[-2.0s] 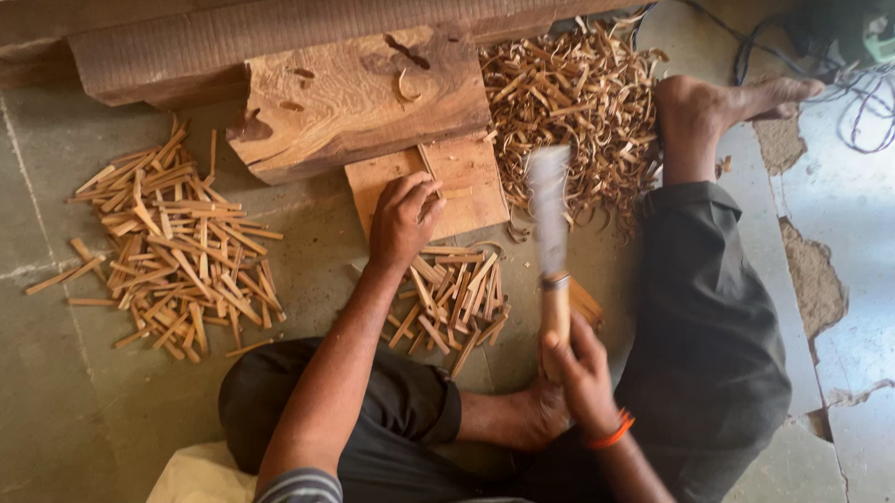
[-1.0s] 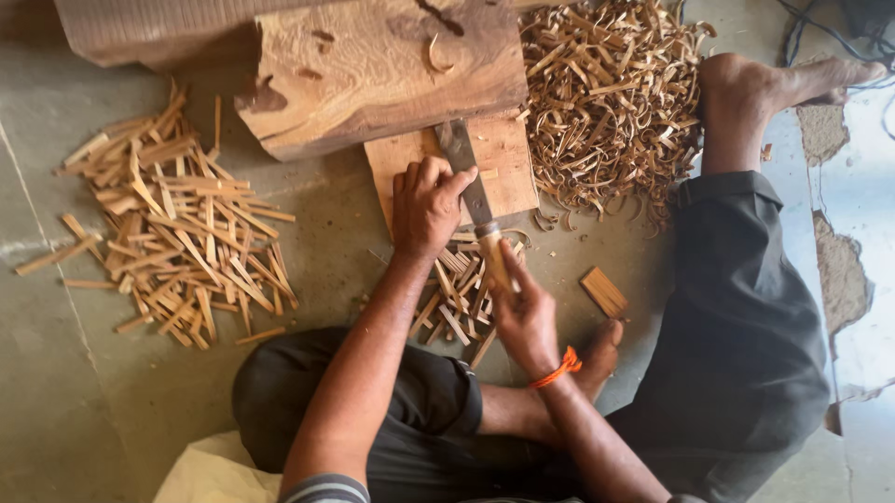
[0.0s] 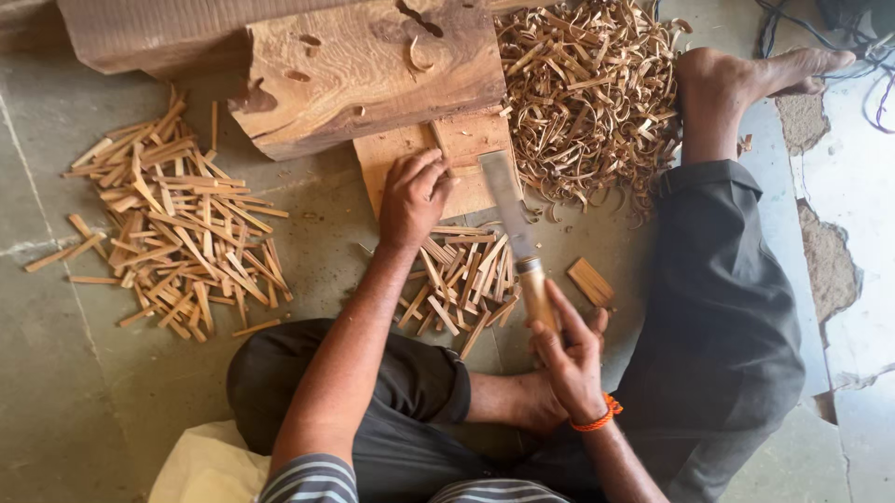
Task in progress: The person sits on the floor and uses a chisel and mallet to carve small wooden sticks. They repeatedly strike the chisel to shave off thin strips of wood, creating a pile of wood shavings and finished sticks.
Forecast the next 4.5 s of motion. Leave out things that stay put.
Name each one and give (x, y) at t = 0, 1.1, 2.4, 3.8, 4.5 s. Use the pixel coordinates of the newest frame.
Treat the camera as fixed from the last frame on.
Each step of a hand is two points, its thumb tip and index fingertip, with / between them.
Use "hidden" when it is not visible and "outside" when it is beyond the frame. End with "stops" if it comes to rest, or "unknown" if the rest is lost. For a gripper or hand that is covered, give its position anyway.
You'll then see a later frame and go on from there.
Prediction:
wide chisel with wooden handle: (526, 260) (543, 230) (480, 232) (471, 213) (506, 260)
thin wooden stick: (442, 144) (431, 144) (427, 134) (427, 144) (439, 141)
left hand: (460, 178)/(447, 159) (450, 180)/(445, 160) (443, 171)/(452, 156) stops
right hand: (536, 327)/(551, 284) (545, 297)/(560, 258) (494, 280)/(499, 241) (483, 264)/(492, 228) (522, 322)/(531, 284)

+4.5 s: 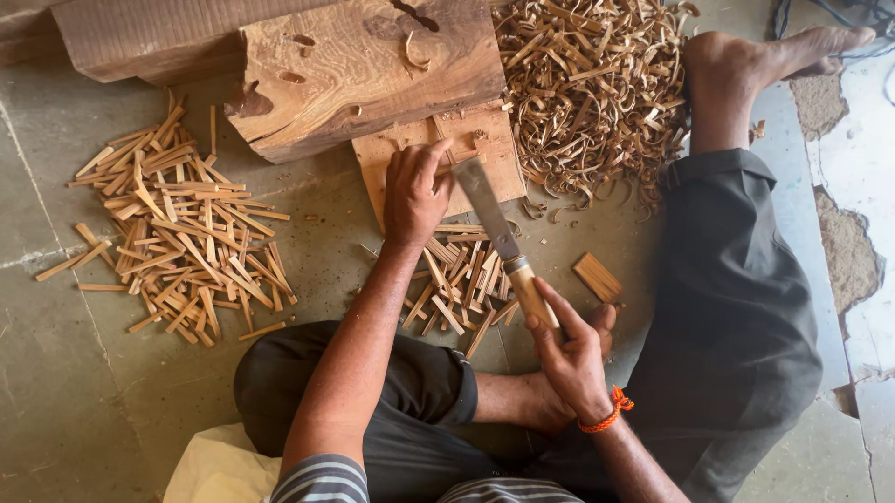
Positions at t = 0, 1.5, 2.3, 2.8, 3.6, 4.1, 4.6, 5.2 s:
wide chisel with wooden handle: (512, 258) (526, 254) (500, 244) (491, 236) (519, 260) (530, 266) (543, 267) (526, 260)
thin wooden stick: (442, 138) (442, 135) (441, 131) (440, 133) (410, 131) (379, 125) (271, 196) (271, 196)
left hand: (452, 171)/(445, 142) (456, 177)/(450, 156) (452, 169)/(456, 160) (448, 169)/(457, 158) (379, 146)/(378, 136) (418, 161)/(394, 130) (563, 127)/(566, 118) (523, 104)/(528, 85)
right hand: (529, 321)/(538, 282) (539, 314)/(549, 277) (510, 304)/(521, 267) (503, 292)/(513, 253) (526, 314)/(535, 278) (534, 316)/(543, 282) (550, 317)/(554, 282) (543, 308)/(546, 276)

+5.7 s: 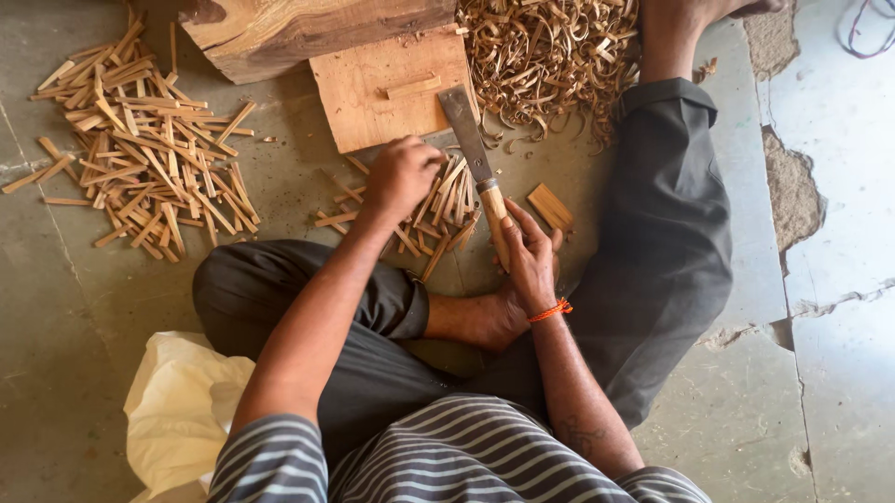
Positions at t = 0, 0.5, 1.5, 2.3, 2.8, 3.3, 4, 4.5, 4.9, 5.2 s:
wide chisel with wooden handle: (485, 183) (496, 185) (502, 185) (482, 176) (464, 178) (446, 143) (477, 181) (444, 143) (500, 145) (482, 182)
thin wooden stick: hidden (402, 110) (408, 70) (404, 63) (404, 62) (405, 72) stops
left hand: (434, 159)/(436, 155) (401, 104)/(391, 79) (420, 106)/(423, 92) (422, 102)/(420, 78) (407, 97)/(413, 70) (417, 104)/(418, 77) (420, 105)/(419, 80) (414, 103)/(424, 90) (427, 105)/(417, 85) (423, 104)/(417, 92)
right hand: (506, 221)/(506, 202) (515, 224)/(515, 205) (517, 230)/(527, 205) (498, 233)/(508, 201) (477, 233)/(489, 203) (466, 188)/(469, 165) (491, 234)/(500, 202) (455, 192)/(462, 160) (506, 207)/(520, 173) (496, 237)/(506, 205)

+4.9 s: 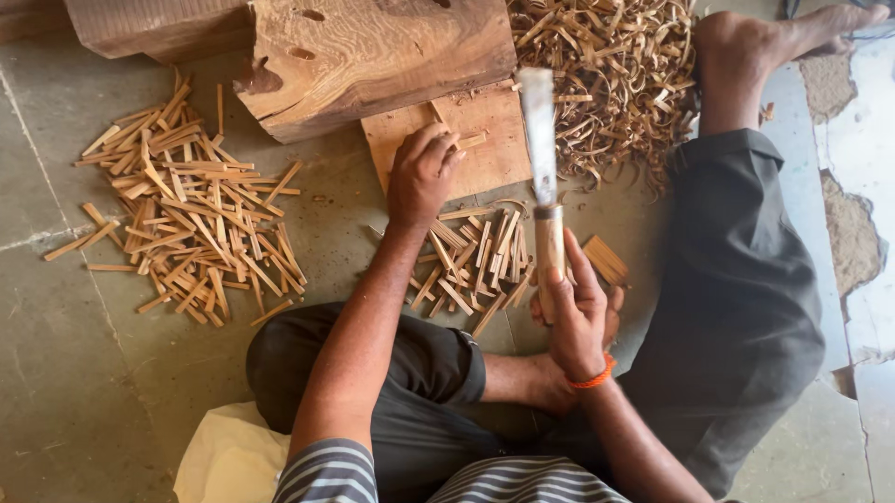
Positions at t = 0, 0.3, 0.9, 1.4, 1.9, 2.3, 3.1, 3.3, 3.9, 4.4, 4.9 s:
wide chisel with wooden handle: (547, 207) (524, 240) (523, 252) (511, 247) (514, 249) (497, 222) (515, 241) (509, 241) (540, 202) (520, 238) (522, 202)
left hand: (463, 152)/(454, 133) (459, 152)/(454, 140) (464, 156)/(457, 135) (455, 148)/(460, 132) (455, 152)/(456, 131) (455, 149)/(462, 146) (459, 150)/(458, 129) (451, 149)/(462, 145) (468, 150)/(464, 124) (461, 151)/(455, 121) (445, 131)/(437, 123)
right hand: (554, 275)/(566, 234) (540, 302)/(548, 264) (535, 316)/(547, 278) (523, 307)/(534, 270) (527, 311)/(539, 274) (510, 282)/(520, 242) (532, 302)/(541, 265) (525, 300)/(534, 264) (549, 266)/(554, 229) (533, 300)/(543, 261) (523, 269)/(543, 226)

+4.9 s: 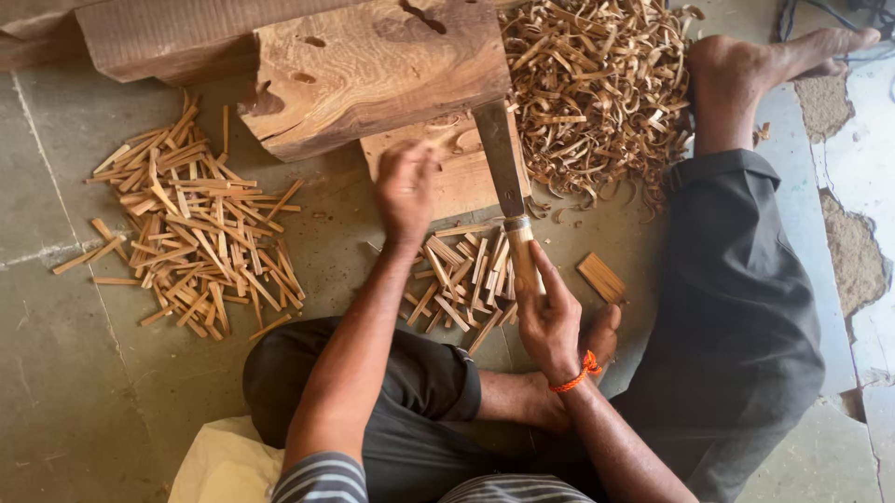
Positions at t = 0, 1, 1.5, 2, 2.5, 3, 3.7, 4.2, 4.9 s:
wide chisel with wooden handle: (515, 219) (553, 219) (543, 222) (539, 227) (529, 231) (510, 241) (481, 238) (531, 233) (493, 244)
left hand: (437, 153)/(429, 146) (496, 160)/(491, 137) (455, 180)/(450, 167) (444, 176)/(445, 167) (442, 176)/(445, 165) (445, 176)/(422, 142) (437, 177)/(446, 152) (451, 175)/(445, 159) (446, 171)/(445, 154)
right hand: (519, 285)/(537, 242) (558, 279)/(574, 245) (549, 282)/(568, 248) (546, 289)/(565, 253) (537, 292)/(554, 257) (528, 302)/(537, 265) (496, 292)/(506, 256) (542, 291)/(548, 258) (507, 301)/(517, 266)

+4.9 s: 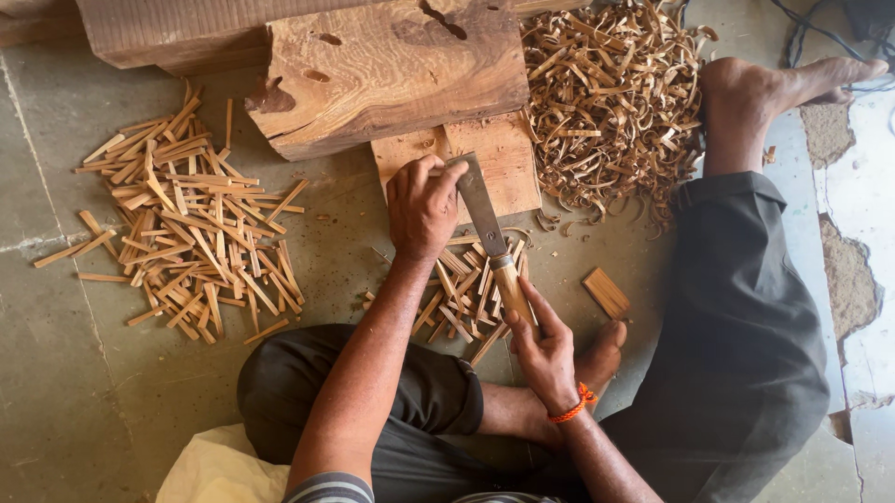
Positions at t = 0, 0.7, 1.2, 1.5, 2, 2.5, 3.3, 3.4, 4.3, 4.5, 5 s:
wide chisel with wooden handle: (499, 257) (506, 232) (535, 252) (533, 255) (529, 253) (513, 266) (529, 245) (538, 268) (560, 274) (554, 264) (540, 267)
left hand: (455, 179)/(456, 162) (460, 173)/(454, 160) (471, 185)/(461, 168) (468, 179)/(462, 168) (465, 182)/(464, 173) (463, 177)/(468, 170) (465, 165)/(456, 159) (449, 157)/(443, 154) (578, 133)/(585, 124) (471, 196)/(473, 199) (441, 228)/(439, 223)
right hand: (510, 316)/(521, 281) (518, 289)/(519, 255) (543, 312)/(553, 278) (540, 314)/(551, 280) (536, 313)/(547, 280) (526, 325)/(537, 288) (539, 305)/(544, 272) (548, 326)/(552, 293) (570, 320)/(574, 291) (573, 310)/(571, 285) (555, 313)/(557, 285)

